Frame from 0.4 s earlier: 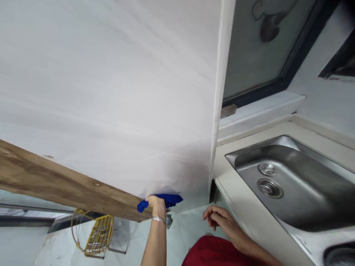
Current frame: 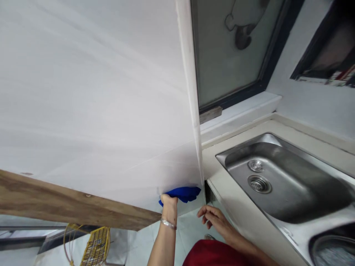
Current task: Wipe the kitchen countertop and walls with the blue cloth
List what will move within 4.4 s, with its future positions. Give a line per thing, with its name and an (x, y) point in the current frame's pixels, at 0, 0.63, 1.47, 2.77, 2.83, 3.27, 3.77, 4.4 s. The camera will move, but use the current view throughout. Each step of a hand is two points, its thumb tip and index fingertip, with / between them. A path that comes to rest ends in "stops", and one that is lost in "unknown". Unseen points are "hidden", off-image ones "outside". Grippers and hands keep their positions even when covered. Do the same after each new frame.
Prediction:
blue cloth: hidden (191, 200) (172, 224) (158, 240) (158, 237) (154, 234) (159, 233) (164, 232)
right hand: (204, 215)/(200, 218) (203, 199)/(195, 203) (213, 194)/(210, 202) (146, 214)/(161, 217) (148, 206)/(161, 209) (157, 222)/(168, 231) unknown

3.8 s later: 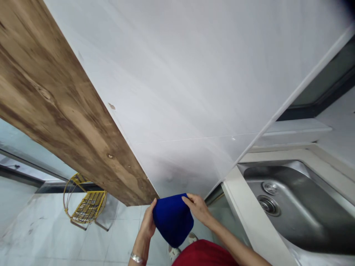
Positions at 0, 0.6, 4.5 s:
blue cloth: (169, 208) (175, 208) (268, 32)

